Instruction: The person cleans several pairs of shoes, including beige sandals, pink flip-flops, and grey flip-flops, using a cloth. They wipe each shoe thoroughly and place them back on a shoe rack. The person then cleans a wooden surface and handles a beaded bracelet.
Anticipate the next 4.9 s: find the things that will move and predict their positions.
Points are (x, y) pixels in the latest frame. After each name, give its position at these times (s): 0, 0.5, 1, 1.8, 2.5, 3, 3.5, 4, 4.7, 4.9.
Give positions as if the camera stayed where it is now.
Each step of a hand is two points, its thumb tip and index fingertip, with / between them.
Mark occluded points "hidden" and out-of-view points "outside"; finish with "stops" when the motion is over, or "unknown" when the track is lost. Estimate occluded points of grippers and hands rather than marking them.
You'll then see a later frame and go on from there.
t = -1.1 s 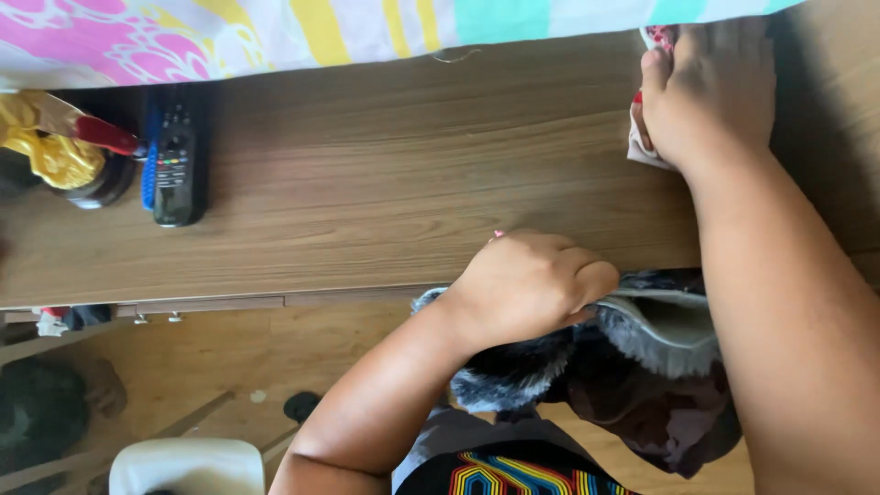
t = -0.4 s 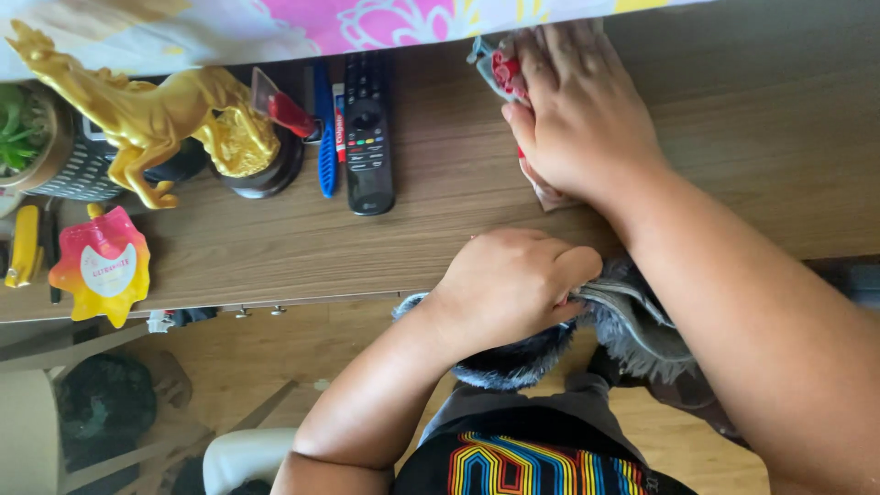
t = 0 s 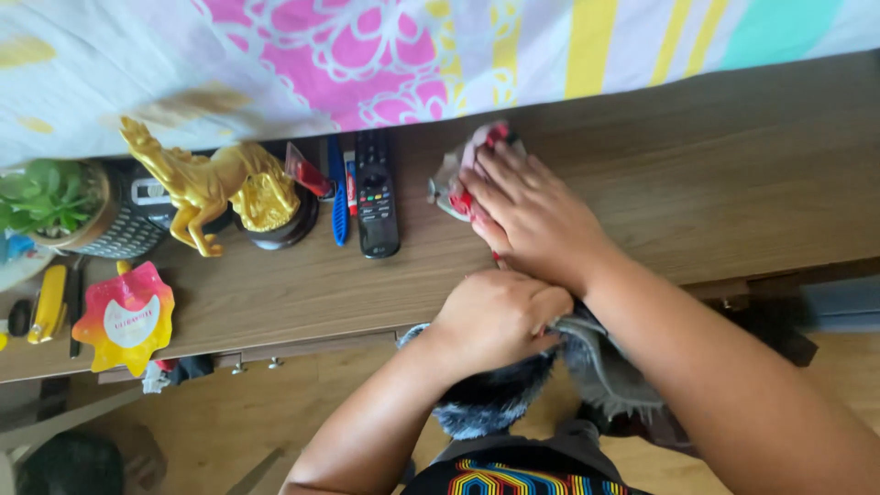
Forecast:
pink and red patterned cloth: (474, 179) (738, 209) (805, 399) (700, 419) (599, 434) (631, 409) (669, 401) (743, 407) (750, 370) (751, 370)
grey furry cloth: (550, 364) (666, 352) (682, 368) (579, 390) (532, 371) (574, 357) (581, 341) (645, 381) (666, 349) (657, 348)
white beaded bracelet: hidden hidden hidden hidden hidden hidden hidden (717, 300) (776, 179) (804, 176)
pink beaded bracelet: hidden hidden hidden hidden hidden hidden hidden (681, 326) (731, 212) hidden
left hand: (552, 342)/(547, 316) (630, 347)/(622, 323) (669, 357)/(655, 337) (525, 390)/(527, 374) (546, 392)/(549, 380) (534, 355)/(537, 342) (589, 365)/(616, 318) (745, 236)/(766, 206) (780, 138)/(771, 110) (766, 144)/(794, 112)
right hand: (475, 218)/(465, 174) (775, 238)/(753, 187) (789, 406)/(773, 309) (696, 397)/(691, 362) (592, 402)/(608, 324) (644, 381)/(632, 344) (688, 373)/(662, 336) (750, 370)/(726, 326) (767, 332)/(745, 294) (763, 333)/(742, 295)

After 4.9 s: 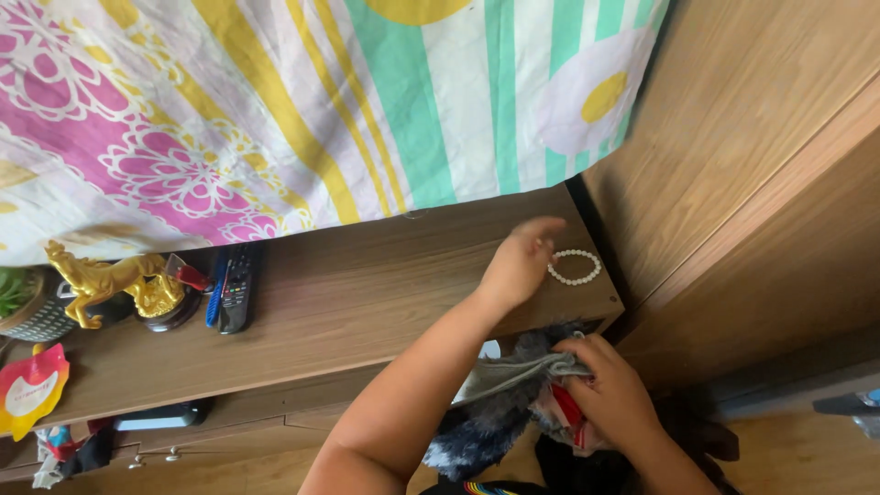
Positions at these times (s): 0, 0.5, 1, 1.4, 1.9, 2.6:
left hand: (546, 246)/(560, 227) (580, 294)/(570, 284) (568, 278)/(562, 259) (560, 285)/(555, 263) (547, 258)/(558, 245) (503, 270)/(519, 258)

